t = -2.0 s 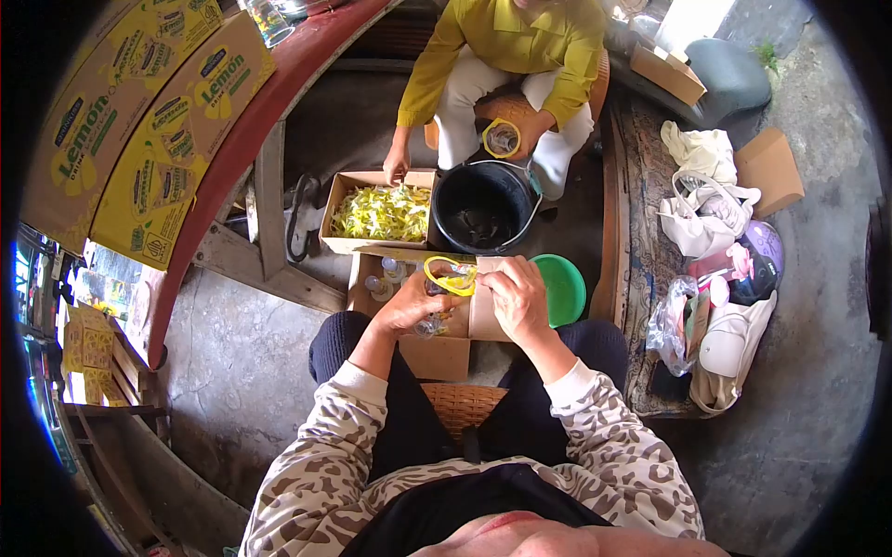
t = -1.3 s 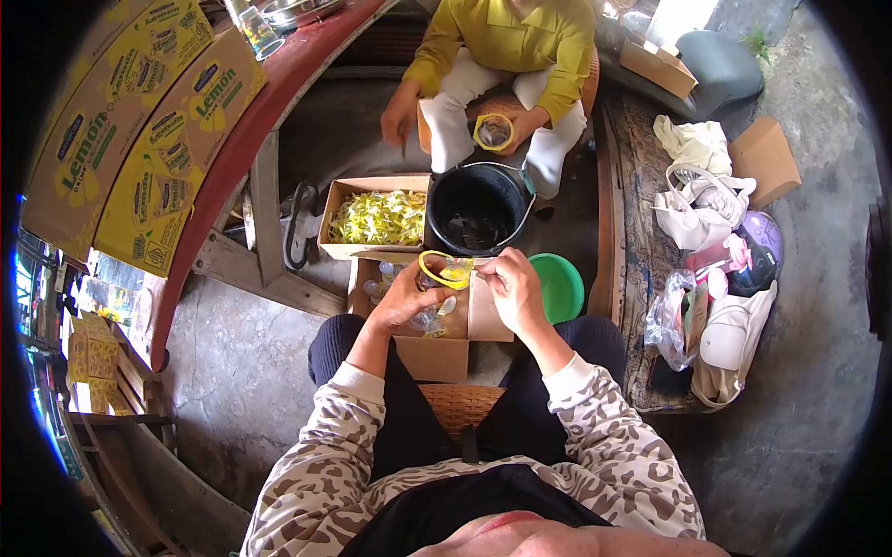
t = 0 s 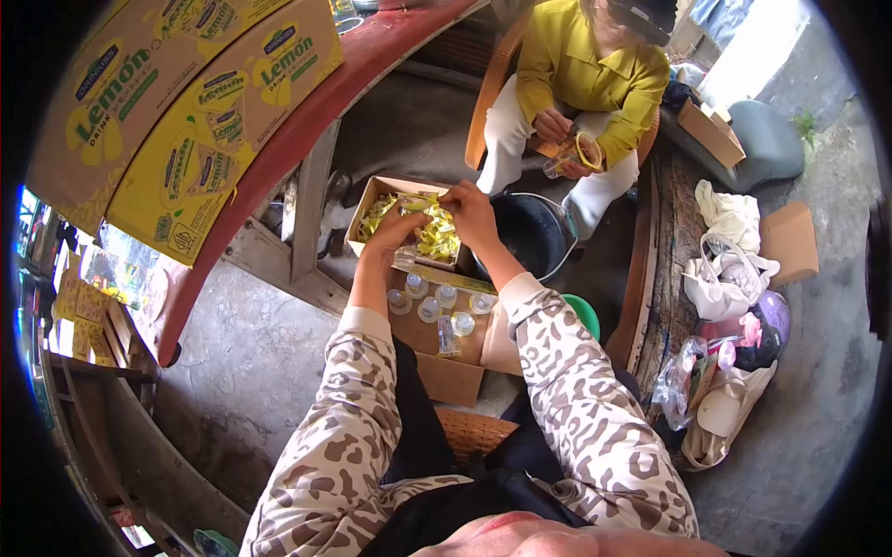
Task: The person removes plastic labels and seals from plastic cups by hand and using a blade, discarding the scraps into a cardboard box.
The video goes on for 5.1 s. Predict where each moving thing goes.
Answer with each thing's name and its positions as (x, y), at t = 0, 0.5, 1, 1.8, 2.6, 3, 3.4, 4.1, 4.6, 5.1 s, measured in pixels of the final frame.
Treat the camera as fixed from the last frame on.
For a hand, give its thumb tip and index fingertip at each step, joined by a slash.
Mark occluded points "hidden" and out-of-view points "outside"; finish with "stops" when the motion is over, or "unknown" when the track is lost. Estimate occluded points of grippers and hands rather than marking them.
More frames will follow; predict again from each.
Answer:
clear plastic cup with yellow rim: (410, 231) (414, 225) (422, 214) (437, 233) (411, 223) (403, 212) (439, 216) (475, 247) (460, 225) (423, 203)
metal blade: (433, 201) (434, 198) (448, 195) (460, 193) (452, 181) (455, 191) (466, 232) (494, 269) (504, 270) (535, 297)
yellow plastic seal film: (422, 203) (430, 203) (439, 187) (446, 189) (442, 179) (441, 193) hidden hidden hidden hidden
left hand: (427, 218)/(419, 202) (427, 212)/(425, 207) (440, 227)/(429, 200) (450, 241)/(452, 222) (428, 223)/(414, 203) (419, 214)/(405, 196) (449, 231)/(437, 204) (479, 264)/(476, 238) (471, 241)/(462, 220) (439, 206)/(420, 190)
right hand: (444, 204)/(445, 202) (446, 199)/(447, 196) (452, 202)/(448, 188) (476, 198)/(470, 194) (456, 185)/(461, 172) (458, 202)/(468, 184) (476, 235)/(480, 210) (500, 274)/(504, 240) (517, 281)/(523, 251) (548, 307)/(551, 284)

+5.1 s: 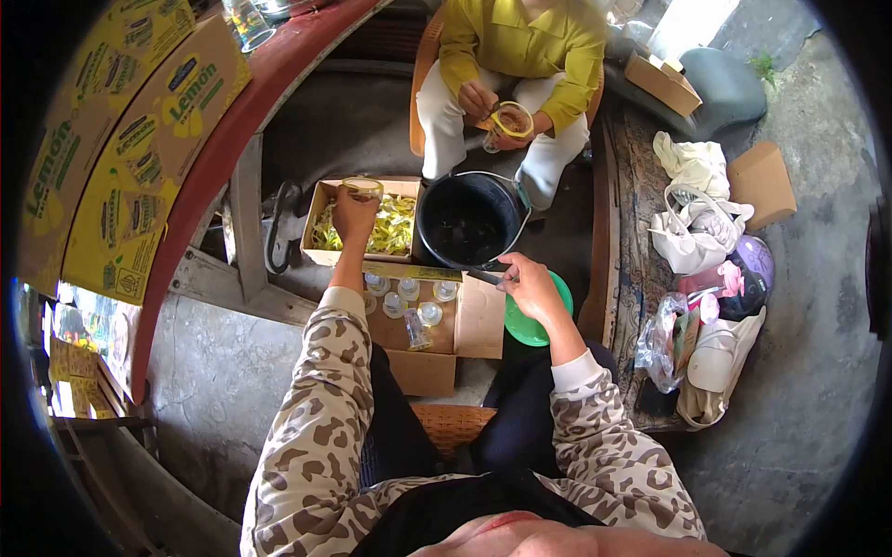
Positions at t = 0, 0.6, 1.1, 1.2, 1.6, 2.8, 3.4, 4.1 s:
clear plastic cup with yellow rim: (361, 199) (395, 199) (438, 265) (438, 265) (441, 263) (446, 271) (446, 269) (469, 273)
metal blade: (486, 277) (487, 249) (483, 261) (478, 272) (470, 266) (469, 265) (478, 255) (492, 237)
left hand: (377, 199)/(356, 187) (418, 208)/(394, 187) (453, 282)/(437, 252) (452, 284)/(440, 253) (458, 279)/(442, 249) (460, 293)/(454, 270) (465, 292)/(458, 262) (459, 263)/(455, 233)
right hand: (502, 286)/(502, 261) (500, 265)/(501, 247) (505, 268)/(502, 262) (498, 280)/(492, 273) (495, 278)/(486, 266) (489, 279)/(482, 268) (489, 269)/(492, 262) (499, 259)/(501, 254)

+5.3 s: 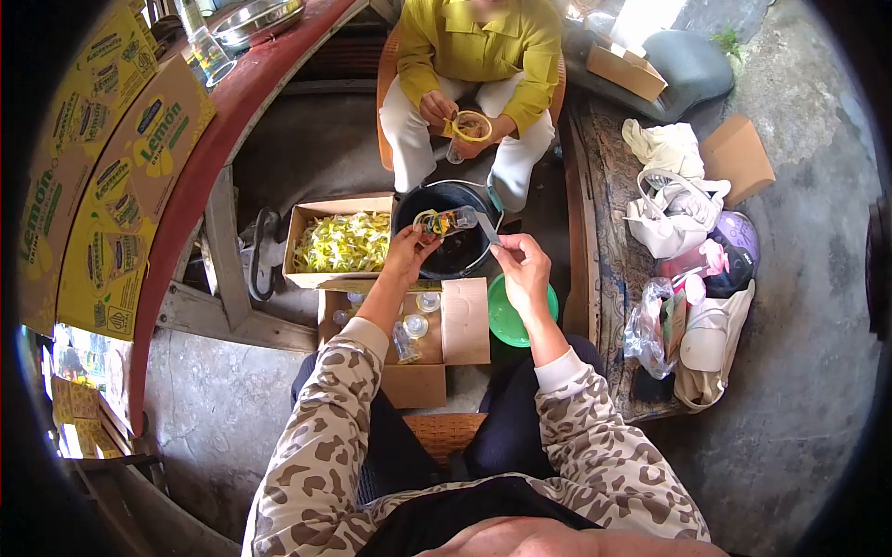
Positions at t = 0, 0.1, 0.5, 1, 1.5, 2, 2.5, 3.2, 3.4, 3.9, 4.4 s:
clear plastic cup with yellow rim: (445, 221) (445, 220) (456, 230) (431, 259) (423, 262) (413, 265) (420, 270) (418, 280) (410, 294) (407, 296) (414, 299)
metal blade: (488, 228) (486, 229) (488, 227) (460, 246) (446, 254) (442, 255) (439, 258) (439, 264) (428, 278) (433, 288) (437, 290)
left hand: (418, 222)/(426, 225) (420, 223)/(427, 225) (429, 222)/(434, 226) (430, 273)/(433, 261) (424, 278)/(425, 263) (422, 276)/(421, 263) (428, 280)/(427, 271) (425, 285)/(423, 276) (416, 292)/(412, 283) (414, 293)/(412, 287) (426, 295)/(421, 295)
right hand: (493, 248)/(499, 242) (492, 248)/(498, 242) (498, 245)/(502, 239) (473, 259)/(479, 256) (463, 268)/(464, 262) (460, 269)/(458, 265) (456, 273)/(451, 265) (448, 277)/(444, 266) (445, 284)/(442, 281) (450, 293)/(451, 290) (451, 301)/(454, 300)

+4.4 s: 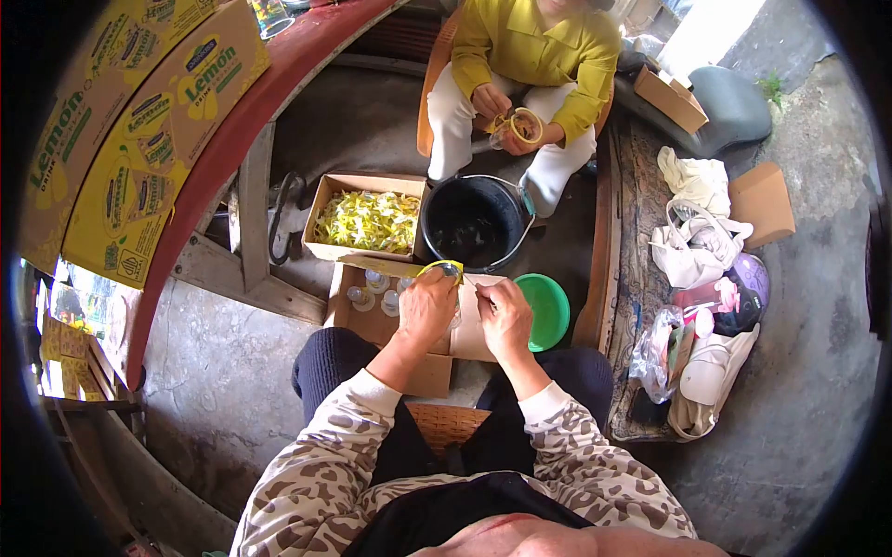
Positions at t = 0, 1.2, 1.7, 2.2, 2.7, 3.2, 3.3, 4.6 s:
clear plastic cup with yellow rim: (443, 288) (446, 285) (450, 282) (460, 279) (463, 276) (458, 278) (461, 280) (459, 266)
metal blade: (468, 283) (475, 270) (474, 272) (481, 267) (483, 265) (477, 265) stops
left hand: (457, 286)/(451, 285) (457, 283)/(453, 281) (457, 283)/(457, 274) (459, 286)/(465, 273) (457, 283)/(464, 270) stops
right hand: (480, 296)/(484, 295) (488, 287)/(488, 283) (484, 288)/(485, 283) (492, 281)/(494, 280) (494, 281)/(496, 280) (487, 282)/(488, 279) (486, 284)/(486, 276) (484, 287)/(484, 273)

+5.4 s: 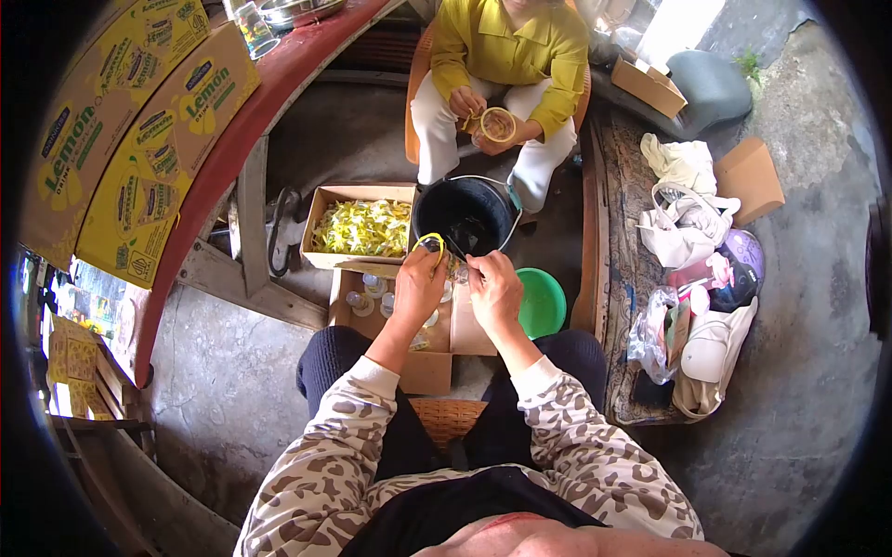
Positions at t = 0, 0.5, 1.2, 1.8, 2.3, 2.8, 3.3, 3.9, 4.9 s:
clear plastic cup with yellow rim: (436, 260) (442, 263) (444, 263) (451, 266) (454, 269) (446, 263) (443, 267) stops
left hand: (444, 261)/(442, 258) (447, 266)/(447, 264) (448, 265)/(446, 263) (451, 270)/(455, 264) (455, 280)/(459, 273) (451, 265)/(447, 265) stops

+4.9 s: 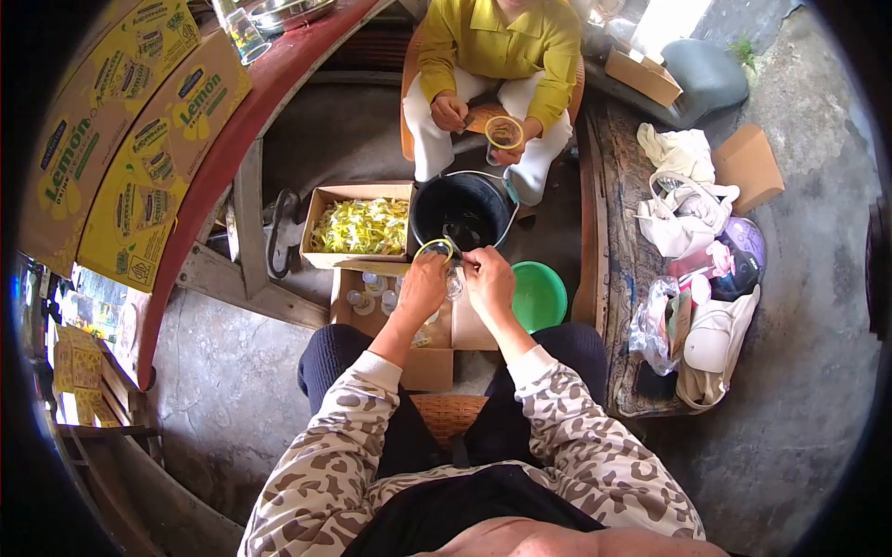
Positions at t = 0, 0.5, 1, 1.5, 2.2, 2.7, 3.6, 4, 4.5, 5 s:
clear plastic cup with yellow rim: (442, 266) (443, 264) (452, 275) (441, 220) (435, 212) (436, 214) (440, 224) (437, 221) (428, 227) (435, 235)
metal blade: (454, 251) (458, 253) (493, 234) (498, 232) (475, 236) (466, 240) (459, 253) stops
left hand: (446, 265)/(444, 264) (451, 266)/(450, 262) (432, 243)/(435, 243) (418, 206)/(431, 206) (420, 221)/(432, 222) (419, 231)/(432, 233) (422, 236)/(431, 243) (416, 235)/(428, 243) (413, 238)/(420, 241) (419, 245)/(428, 247)
right hand: (466, 263)/(467, 260) (468, 264)/(467, 258) (500, 250)/(503, 245) (505, 248)/(509, 244) (489, 252)/(489, 247) (480, 257)/(477, 251) (469, 268)/(467, 259) stops

